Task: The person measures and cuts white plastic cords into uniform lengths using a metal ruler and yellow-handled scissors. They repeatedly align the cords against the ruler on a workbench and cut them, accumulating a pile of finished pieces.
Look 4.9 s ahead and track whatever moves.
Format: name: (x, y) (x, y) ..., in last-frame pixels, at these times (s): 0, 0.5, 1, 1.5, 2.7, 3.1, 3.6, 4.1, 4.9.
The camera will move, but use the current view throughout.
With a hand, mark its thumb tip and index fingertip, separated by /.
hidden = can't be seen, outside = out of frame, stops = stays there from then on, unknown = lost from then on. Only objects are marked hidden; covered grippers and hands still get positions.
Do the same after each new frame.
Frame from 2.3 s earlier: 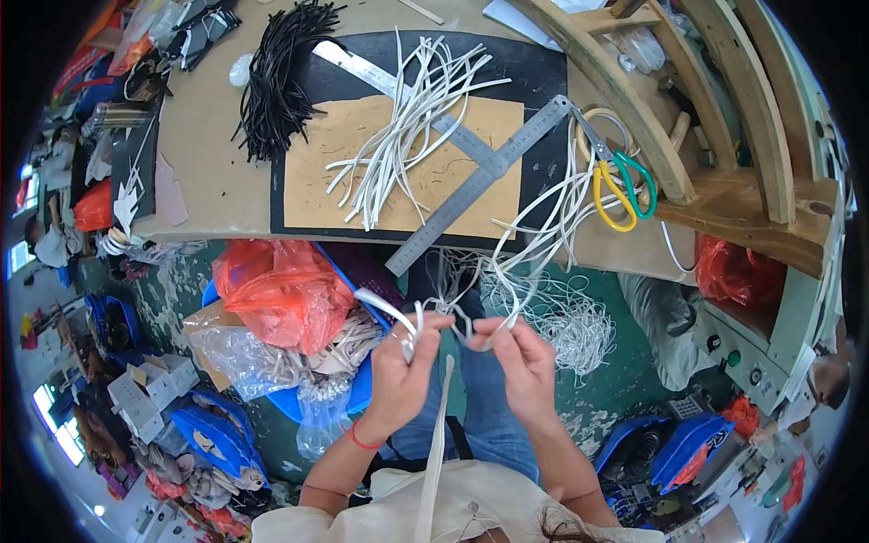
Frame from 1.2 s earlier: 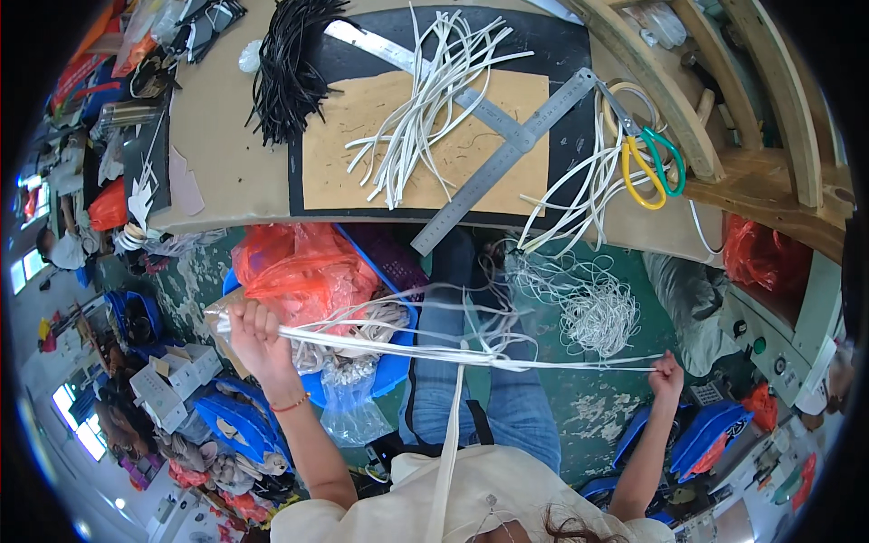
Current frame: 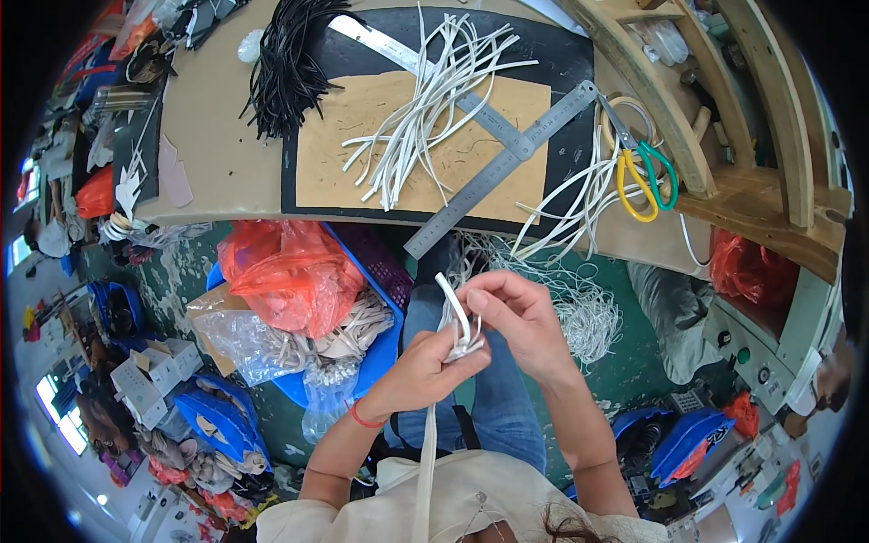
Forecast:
bundle of long white cords: (459, 330) (439, 318) (426, 295) (460, 312) (445, 343) (437, 396) (492, 386) (506, 342) (518, 406)
tangled heap of white cord: (584, 320) (584, 320) (584, 320) (584, 320) (584, 320) (584, 320) (584, 320) (587, 329) (611, 373)
left hand: (481, 362)/(480, 351) (459, 323)/(452, 302) (431, 292)/(455, 314) (469, 326)/(486, 342) (444, 364)/(462, 364) (140, 364)/(152, 381) (316, 384)/(332, 402) (463, 376)/(464, 390) (450, 428)/(458, 439)
right hand: (475, 298)/(455, 290) (483, 283)/(486, 259) (485, 319)/(486, 300) (483, 307)/(473, 292) (456, 391)/(453, 341) (553, 382)/(553, 376) (589, 443)/(593, 442) (564, 315)/(565, 308) (660, 445)/(660, 439)

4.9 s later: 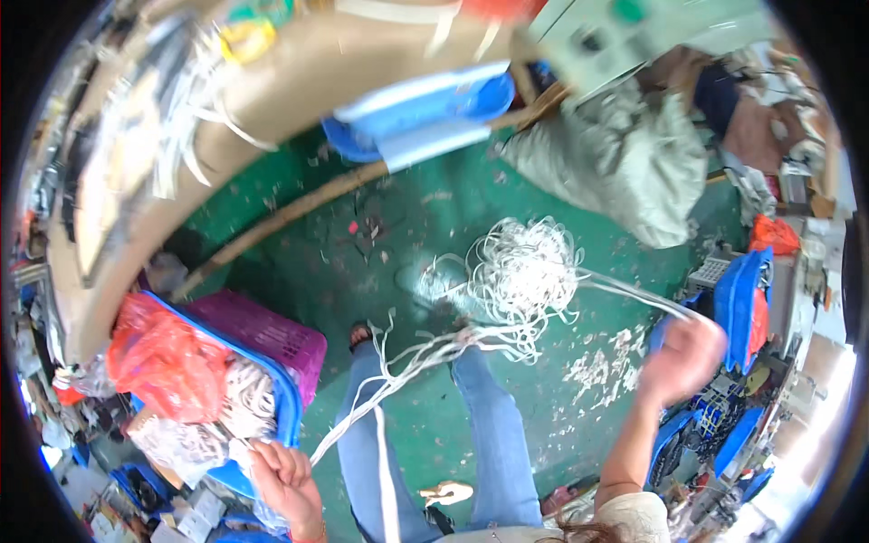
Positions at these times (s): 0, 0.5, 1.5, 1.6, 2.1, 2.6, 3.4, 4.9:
yellow and green handled scissors: (247, 30) (247, 30) (247, 30) (247, 30) (294, 15) (197, 115) (192, 195) (187, 228)
bundle of long white cords: (373, 396) hidden hidden (64, 257) (116, 284) (117, 247) (122, 231) (117, 260)
tangled heap of white cord: (524, 271) hidden (478, 257) stops

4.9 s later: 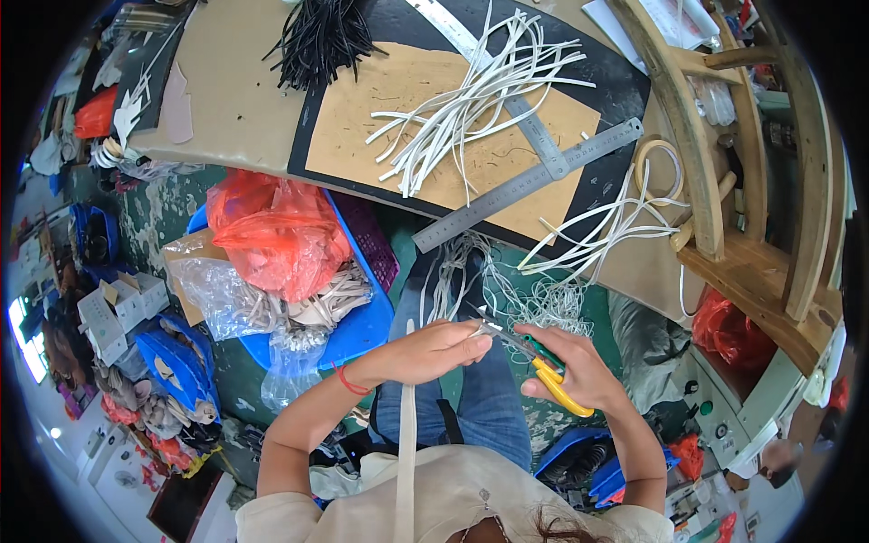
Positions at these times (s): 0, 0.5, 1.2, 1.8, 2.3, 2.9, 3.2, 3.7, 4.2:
yellow and green handled scissors: (540, 360) (546, 325) (541, 312) (661, 155) (658, 150) (671, 144) (661, 31) (497, 272) (461, 248)
bundle of long white cords: (472, 327) (484, 342) (481, 334) (517, 223) (510, 207) (507, 207) (450, 130) (422, 140) (421, 162)
left hand: (490, 338)/(471, 358) (490, 352)/(479, 368) (491, 346)/(499, 336) (414, 293)/(420, 295) (416, 268)/(417, 263) (408, 267)/(410, 261) (394, 185)/(404, 197) (379, 182)/(396, 199) (389, 197)/(400, 208)
right hand: (520, 393)/(524, 329) (502, 358)/(514, 300) (495, 333)/(506, 286) (628, 156)/(645, 137) (627, 145)/(642, 130) (638, 132)/(654, 116) (626, 32)/(649, 14) (463, 294)/(481, 248) (420, 262)/(447, 229)

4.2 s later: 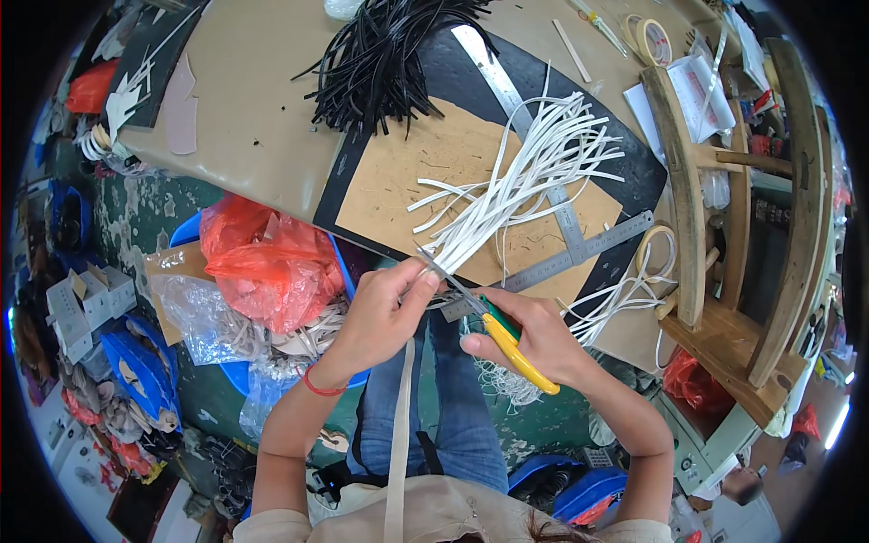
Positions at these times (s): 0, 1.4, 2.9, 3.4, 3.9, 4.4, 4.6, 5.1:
yellow and green handled scissors: (492, 326) (649, 312) stops
bundle of long white cords: (464, 242) (493, 420) (507, 460) (528, 483) (582, 468) (547, 463) (533, 454) (504, 461)
left hand: (433, 277)/(437, 283) (433, 437)/(446, 436) (497, 541)/(503, 539) (527, 506)/(530, 501) (543, 466)/(551, 441) (560, 432)/(566, 420) (526, 393)/(537, 392) (532, 412)/(539, 402)
right hand: (464, 345)/(479, 307) (464, 405)/(473, 395) (503, 406)/(513, 394) (519, 471)/(528, 462) (586, 478)/(563, 482) (535, 491)/(530, 484) (547, 491)/(536, 492) (511, 495)/(502, 498)

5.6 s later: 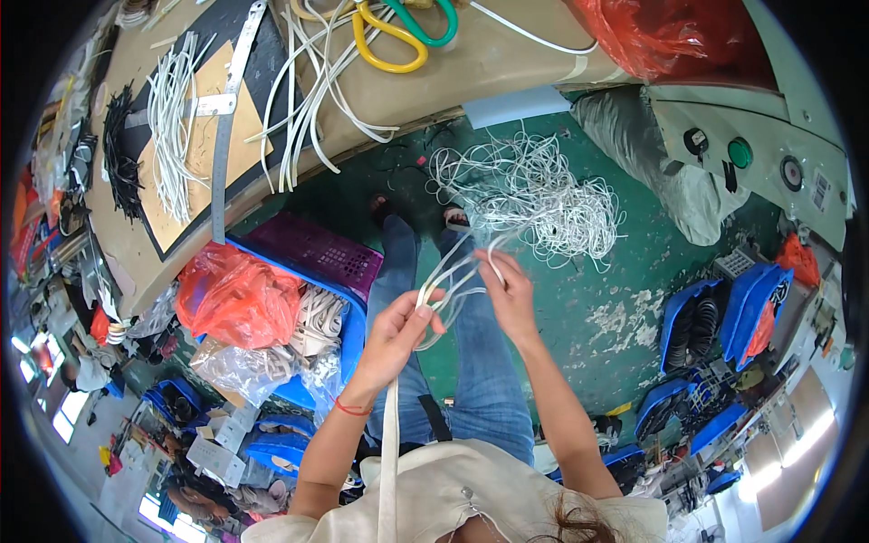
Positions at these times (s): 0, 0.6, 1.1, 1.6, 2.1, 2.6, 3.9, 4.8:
bundle of long white cords: (448, 278) (417, 283) (400, 298) (408, 301) (489, 317) (495, 250) (491, 254) (521, 268)
left hand: (428, 305)/(443, 292) (400, 312)/(417, 297) (425, 344)/(430, 309) (415, 332)/(419, 325) (465, 309)/(460, 309) (487, 260)/(490, 263) (486, 271)/(485, 276) (517, 289)/(519, 283)
right hand: (485, 267)/(482, 256) (459, 288)/(452, 279) (433, 301)/(418, 290) (431, 315)/(437, 313) (530, 327)/(531, 311) (551, 276)/(554, 275) (575, 249)/(578, 250) (529, 266)/(520, 263)

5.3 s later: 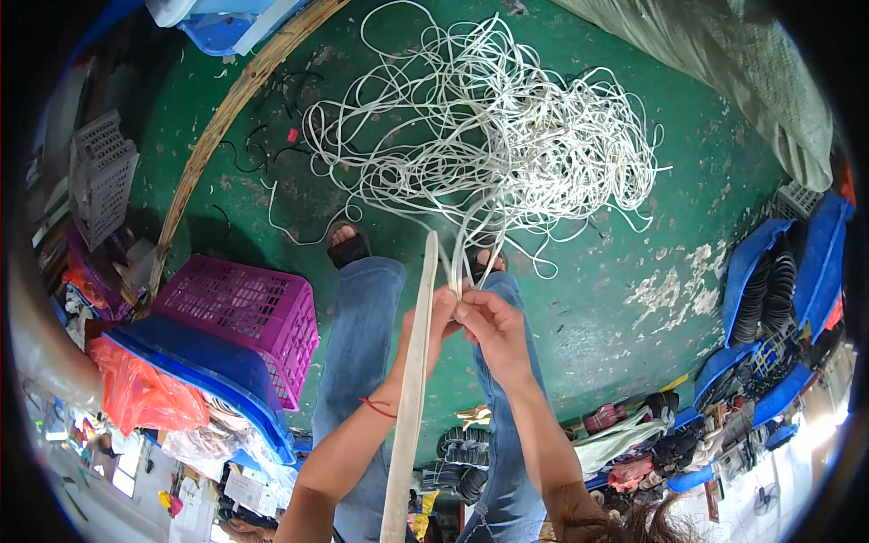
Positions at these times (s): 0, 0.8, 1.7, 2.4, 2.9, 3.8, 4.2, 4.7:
bundle of long white cords: (458, 278) (461, 288) (452, 280) (444, 270) (422, 275) hidden hidden hidden
left hand: (448, 295)/(464, 287) (451, 302)/(461, 297) (438, 295)/(449, 292) (433, 291)/(440, 292) (395, 296)/(400, 301) unknown
right hand: (462, 307)/(458, 302) (459, 313)/(461, 310) (447, 307)/(446, 300) (465, 286)/(468, 285) (578, 174)/(579, 173) unknown

